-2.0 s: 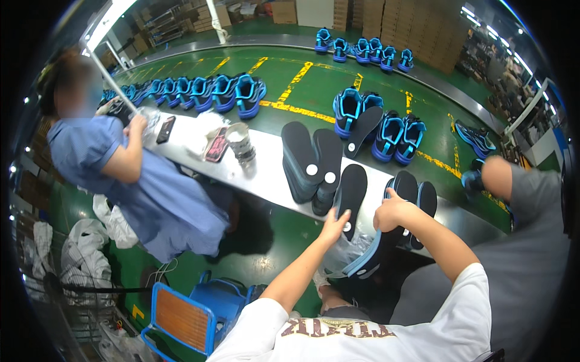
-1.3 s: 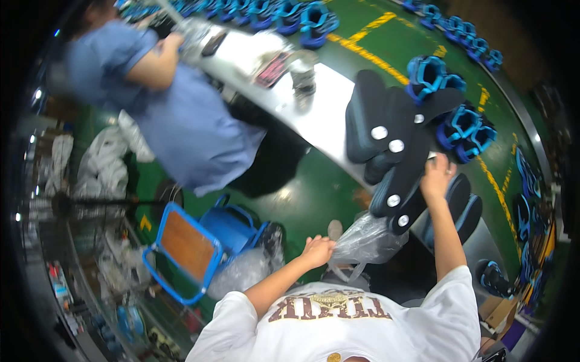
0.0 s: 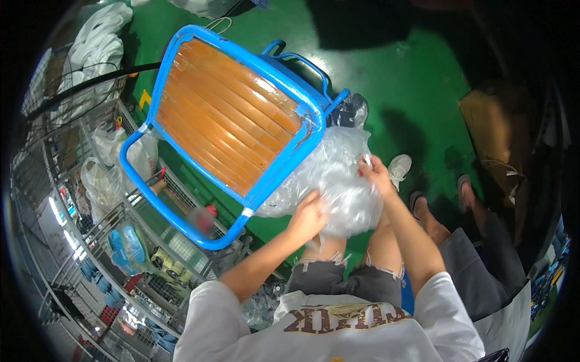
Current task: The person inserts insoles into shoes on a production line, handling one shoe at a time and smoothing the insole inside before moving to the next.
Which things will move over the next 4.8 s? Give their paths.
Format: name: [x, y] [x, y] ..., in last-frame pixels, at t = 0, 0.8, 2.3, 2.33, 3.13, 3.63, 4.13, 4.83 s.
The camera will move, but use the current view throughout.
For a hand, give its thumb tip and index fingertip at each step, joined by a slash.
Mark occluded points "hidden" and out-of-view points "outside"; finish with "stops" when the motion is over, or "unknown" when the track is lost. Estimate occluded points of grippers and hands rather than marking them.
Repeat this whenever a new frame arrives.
clear plastic bag: [349, 199] [350, 220] [371, 221] [373, 219] [362, 220] hidden hidden hidden
left hand: [325, 213]/[327, 201] [358, 206]/[360, 192] [364, 226]/[362, 222] [368, 218]/[368, 213] [369, 219]/[373, 214] [327, 195]/[334, 194] [504, 39]/[495, 40] unknown
right hand: [359, 162]/[358, 161] [369, 267]/[367, 272] [377, 247]/[371, 255] [372, 252]/[368, 258] [358, 271]/[355, 273] [402, 266]/[414, 243] unknown

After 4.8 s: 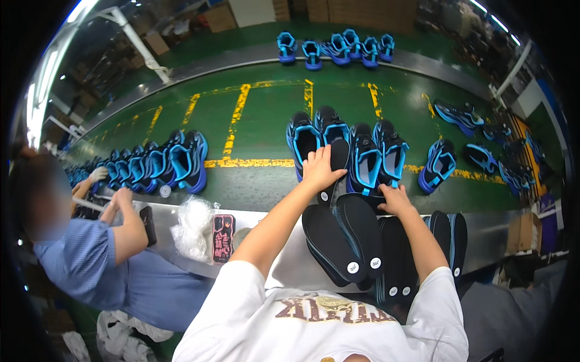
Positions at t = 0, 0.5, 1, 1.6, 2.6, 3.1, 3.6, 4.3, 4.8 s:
black insole with blue underside: [335, 167] [320, 147] [337, 246] [377, 227] stops
black insole with blue underside: [360, 228] [388, 219] [391, 217] [384, 215] stops
black and blue sneaker: [333, 131] [333, 131] [333, 131] [333, 131] [333, 131] [332, 142] [348, 154] [351, 153] [353, 156]
black and blue sneaker: [363, 160] [363, 160] [363, 160] [363, 160] [398, 147] stops
black and blue sneaker: [391, 154] [391, 154] [391, 154] [391, 154] [420, 146] stops
black insole with blue underside: hidden hidden hidden hidden hidden [427, 255] [446, 257] [375, 179] [367, 172]
left hand: [343, 173]/[326, 146] [320, 136]/[297, 128] [328, 232]/[320, 226] [309, 219]/[298, 225] [318, 143]/[317, 120] [335, 126]/[328, 113] [349, 137]/[339, 132] [354, 138]/[350, 146] [354, 140]/[350, 146]
right hand: [381, 207]/[381, 193] [405, 234]/[407, 224] [401, 236]/[403, 223] [367, 258]/[372, 245] [415, 187]/[418, 173] [420, 275]/[432, 260] [453, 263]/[449, 268] [370, 175]/[375, 177] [373, 169]/[377, 172]

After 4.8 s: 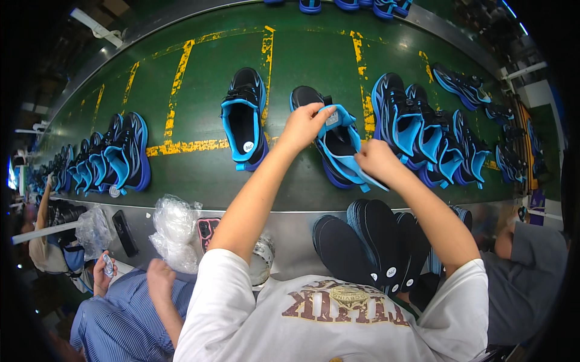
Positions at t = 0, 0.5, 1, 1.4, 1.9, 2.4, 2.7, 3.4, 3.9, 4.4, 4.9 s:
black and blue sneaker: [330, 136] [327, 135] [326, 137] [325, 140] [324, 140] [328, 140] [326, 139] [327, 137] [317, 144] [304, 132] [297, 133]
black insole with blue underside: [349, 156] [338, 144] [337, 144] [334, 145] [331, 147] [340, 147] [341, 147] [343, 146] [331, 138] stops
black insole with blue underside: hidden hidden hidden hidden hidden hidden hidden hidden hidden [423, 240] [437, 244]
left hand: [332, 112]/[327, 118] [332, 114]/[324, 121] [329, 114]/[324, 124] [323, 120]/[318, 122] [322, 119]/[317, 119] [331, 122]/[325, 111] [336, 130]/[338, 121] [336, 135]/[327, 113] [312, 134]/[314, 126] [289, 111]/[290, 102] [352, 84]/[348, 84]
right hand: [358, 156]/[363, 157] [340, 159]/[345, 154] [340, 155]/[341, 154] [337, 159]/[338, 155] [339, 168]/[342, 167] [335, 169]/[335, 163] [312, 139]/[309, 131] [342, 184]/[350, 178] [363, 200]/[364, 184] [420, 265]/[432, 249] [433, 271]/[448, 255]

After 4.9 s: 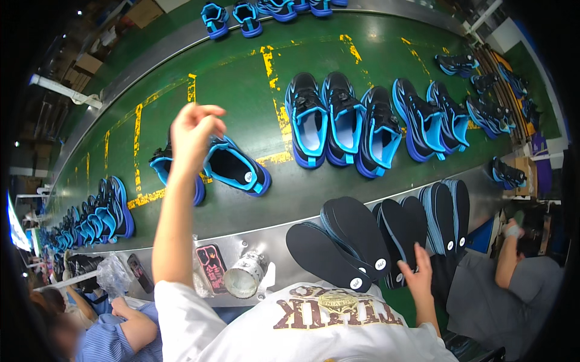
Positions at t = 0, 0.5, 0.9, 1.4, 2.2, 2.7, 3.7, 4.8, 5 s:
black and blue sneaker: [306, 119] [301, 133] [297, 150] [296, 149] [299, 149] [295, 147] [292, 149] [300, 153] [297, 155]
black insole with blue underside: [401, 233] [338, 127] [308, 157] [312, 159] [313, 153] [312, 156] [310, 164] stops
left hand: [219, 119]/[215, 121] [304, 114]/[295, 98] [295, 120]/[286, 131] [291, 128]/[282, 134] [289, 129]/[285, 138] [304, 136]/[292, 127] [302, 168]/[293, 156] [257, 118]/[252, 116] [289, 156]/[282, 151]
right hand: [403, 264]/[419, 244] [369, 165]/[372, 155] [324, 168]/[324, 166] [326, 178]/[330, 172] [324, 172]/[327, 171] [297, 155]/[293, 147] [345, 212]/[342, 202] [438, 243]/[448, 224] [436, 250]/[449, 228]

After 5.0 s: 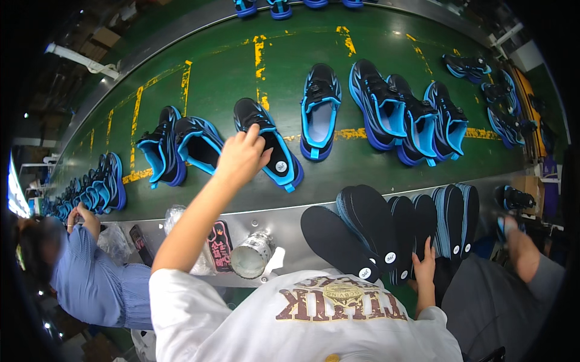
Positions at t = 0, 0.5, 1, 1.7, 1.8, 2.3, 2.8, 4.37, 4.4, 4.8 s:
black and blue sneaker: [320, 111] [320, 111] [320, 111] [333, 127] [332, 128] [334, 127] [332, 128] [332, 126] [333, 128] [325, 123]
black insole with blue underside: [425, 224] [441, 226] [456, 230] [386, 153] [367, 146] [349, 135] [342, 129] [349, 126] stops
left hand: [261, 145]/[254, 140] [252, 129]/[243, 120] [235, 106]/[233, 117] [343, 101]/[333, 101] [344, 103]/[335, 104] [335, 102]/[326, 116] [331, 102]/[324, 120] [334, 140]/[331, 130] [333, 143]/[331, 133] [304, 119]/[300, 115]
right hand: [414, 256]/[431, 236] [446, 250]/[457, 238] [464, 238]/[457, 243] [386, 146]/[390, 153] [370, 146]/[377, 152] [360, 161]/[365, 153] [347, 144]/[349, 142] [376, 183]/[378, 177] [374, 187]/[376, 180] [356, 172]/[357, 161]

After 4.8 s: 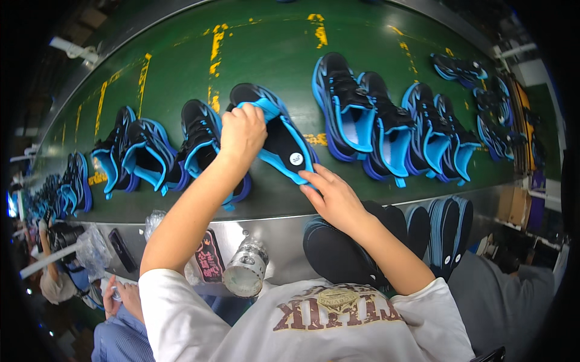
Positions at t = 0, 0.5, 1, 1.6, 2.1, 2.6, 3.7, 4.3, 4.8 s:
black and blue sneaker: [343, 106] [343, 106] [343, 110] [329, 136] [330, 135] [333, 135] [332, 130] [336, 135] [348, 140]
black insole with blue underside: hidden [396, 236] [430, 234] [374, 160] [340, 145] [345, 146] [345, 150] [359, 156] [359, 156]
left hand: [255, 125]/[250, 120] [246, 98]/[250, 110] [359, 109]/[350, 88] [322, 96]/[320, 118] [340, 117]/[325, 113] [337, 120]/[325, 96] [333, 124]/[332, 120] [340, 150]/[337, 143] [403, 246]/[404, 228]
right hand: [308, 192]/[310, 179] [398, 266]/[410, 248] [431, 262]/[444, 247] [397, 184]/[398, 183] [351, 152]/[350, 148] [355, 167]/[360, 164] [347, 182]/[362, 183] [364, 202]/[364, 188] [450, 219]/[450, 214]

